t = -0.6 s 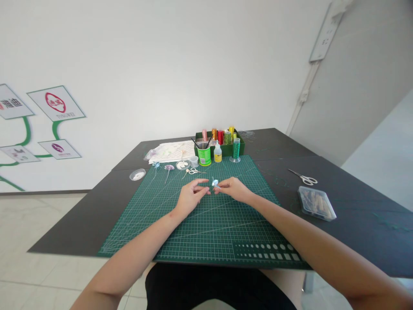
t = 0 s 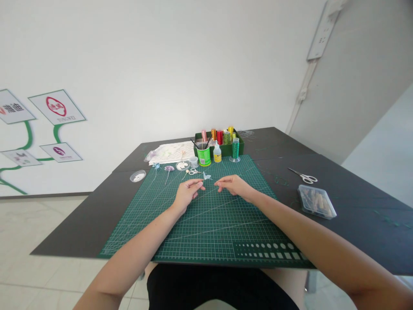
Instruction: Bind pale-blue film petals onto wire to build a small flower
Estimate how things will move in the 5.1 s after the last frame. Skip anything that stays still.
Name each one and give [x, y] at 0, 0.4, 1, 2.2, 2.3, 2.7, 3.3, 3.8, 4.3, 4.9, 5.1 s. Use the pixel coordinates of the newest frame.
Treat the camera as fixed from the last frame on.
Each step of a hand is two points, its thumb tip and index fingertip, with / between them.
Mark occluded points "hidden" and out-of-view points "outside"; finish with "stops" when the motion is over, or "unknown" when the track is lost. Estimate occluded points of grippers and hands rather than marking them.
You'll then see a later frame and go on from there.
pale-blue film flower on wire stem: [206, 177] [207, 177] [212, 181] [214, 192] [217, 194] [222, 200] [221, 199] [224, 204] [223, 202] [217, 187] [214, 183]
left hand: [204, 182]/[204, 181] [204, 182]/[205, 181] [209, 187]/[210, 185] [210, 193]/[211, 195] [212, 197]/[213, 198] [218, 203]/[218, 205] [216, 202]/[218, 204] [218, 207]/[219, 209] [217, 205]/[216, 208] [210, 192]/[210, 191] [208, 188]/[207, 182]
right hand: [217, 184]/[215, 186] [220, 176]/[220, 178] [209, 190]/[208, 190] [211, 186]/[208, 188] [213, 182]/[209, 184] [214, 181]/[210, 182] [214, 181]/[210, 181] [212, 185]/[209, 185] [215, 184]/[212, 184] [216, 190]/[216, 194] [215, 191]/[214, 194]

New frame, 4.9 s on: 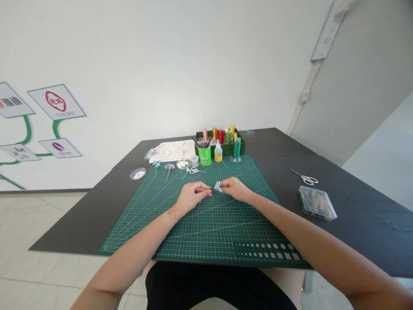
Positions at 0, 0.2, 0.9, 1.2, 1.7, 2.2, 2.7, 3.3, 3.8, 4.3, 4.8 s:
pale-blue film flower on wire stem: [217, 186] [215, 183] [210, 178] [211, 179] [211, 181] [225, 203] [225, 201] [208, 175] [206, 174] [208, 180] [220, 199]
left hand: [211, 191]/[211, 191] [209, 187]/[208, 181] [207, 183]/[207, 181] [207, 184]/[208, 182] [208, 186]/[208, 185] [219, 204]/[216, 206] [218, 204]/[214, 205] [204, 181]/[204, 179] [203, 180]/[203, 178] [203, 184]/[203, 184] [214, 201]/[214, 203]
right hand: [217, 189]/[216, 194] [215, 190]/[215, 193] [223, 179]/[220, 177] [210, 189]/[205, 187] [212, 190]/[206, 192] [215, 180]/[210, 184] [215, 183]/[211, 186] [215, 189]/[213, 192] [217, 190]/[215, 195] [217, 194]/[215, 200] [216, 184]/[211, 187]

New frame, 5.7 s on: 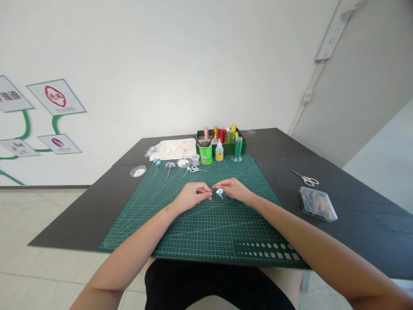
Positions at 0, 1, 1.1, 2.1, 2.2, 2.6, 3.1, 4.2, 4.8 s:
pale-blue film flower on wire stem: [219, 192] [210, 176] [210, 175] [211, 178] [211, 178] [221, 198] [223, 196] [211, 175] [211, 176]
left hand: [213, 194]/[211, 196] [206, 181]/[207, 180] [206, 181]/[207, 180] [208, 182]/[207, 182] [208, 183]/[207, 183] [216, 200]/[215, 200] [217, 199]/[214, 201] [206, 181]/[206, 179] [206, 181]/[206, 180]
right hand: [216, 187]/[212, 190] [228, 171]/[227, 174] [221, 177]/[217, 176] [213, 189]/[208, 193] [214, 187]/[209, 191] [215, 182]/[210, 185] [216, 182]/[212, 184] [222, 177]/[220, 179] [211, 186]/[205, 187]

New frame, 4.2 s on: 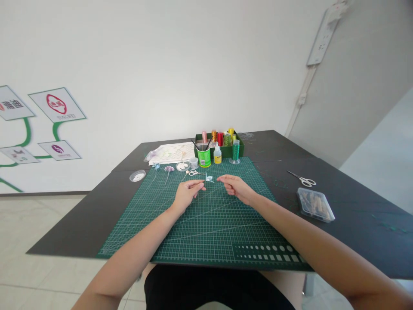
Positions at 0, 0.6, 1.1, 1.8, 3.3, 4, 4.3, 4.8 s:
pale-blue film flower on wire stem: [209, 178] [209, 179] [211, 185] [225, 200] [206, 175] [207, 179] [217, 197] [225, 206]
left hand: [204, 184]/[205, 182] [204, 184]/[205, 183] [207, 189]/[207, 191] [217, 203]/[218, 203] [201, 181]/[201, 178] [202, 183]/[203, 181] [211, 198]/[212, 203] [217, 207]/[221, 207]
right hand: [220, 179]/[218, 181] [210, 189]/[203, 190] [213, 190]/[207, 194] [218, 180]/[213, 183] [219, 181]/[215, 185] [209, 191]/[207, 195] [212, 189]/[207, 194] [217, 179]/[212, 182]

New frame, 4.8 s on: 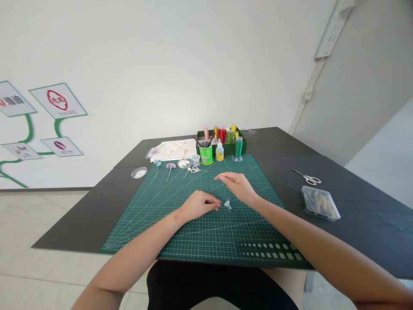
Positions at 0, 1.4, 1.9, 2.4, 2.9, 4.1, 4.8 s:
pale-blue film flower on wire stem: [227, 204] [207, 173] [204, 172] [201, 169] [200, 169] [215, 187] [210, 181]
left hand: [220, 205]/[223, 205] [202, 179]/[204, 176] [199, 177]/[199, 174] [196, 175]/[197, 173] [195, 175]/[196, 173] [208, 190]/[211, 190] [204, 185]/[207, 183]
right hand: [220, 177]/[215, 180] [219, 189]/[214, 191] [218, 193]/[215, 197] [219, 181]/[215, 188] [227, 173]/[228, 175] [221, 187]/[217, 189] [211, 201]/[211, 207]

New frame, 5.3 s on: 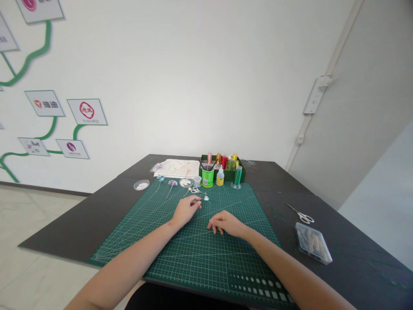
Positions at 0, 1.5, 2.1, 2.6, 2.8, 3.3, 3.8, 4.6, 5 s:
pale-blue film flower on wire stem: [206, 198] [221, 228] [220, 217] [220, 223] [220, 223] [215, 206] [212, 201] [211, 201] [216, 217]
left hand: [200, 202]/[203, 201] [214, 228]/[215, 229] [212, 220]/[214, 219] [213, 224]/[217, 222] [213, 224]/[216, 222] [209, 209]/[211, 207] [207, 206]/[208, 203] [206, 205]/[206, 203] [210, 218]/[212, 220]
right hand: [209, 221]/[209, 231] [216, 203]/[212, 207] [216, 204]/[211, 209] [219, 201]/[215, 205] [224, 197]/[221, 202] [220, 203]/[219, 208] [209, 211]/[204, 206] [208, 214]/[202, 217] [212, 208]/[204, 212]

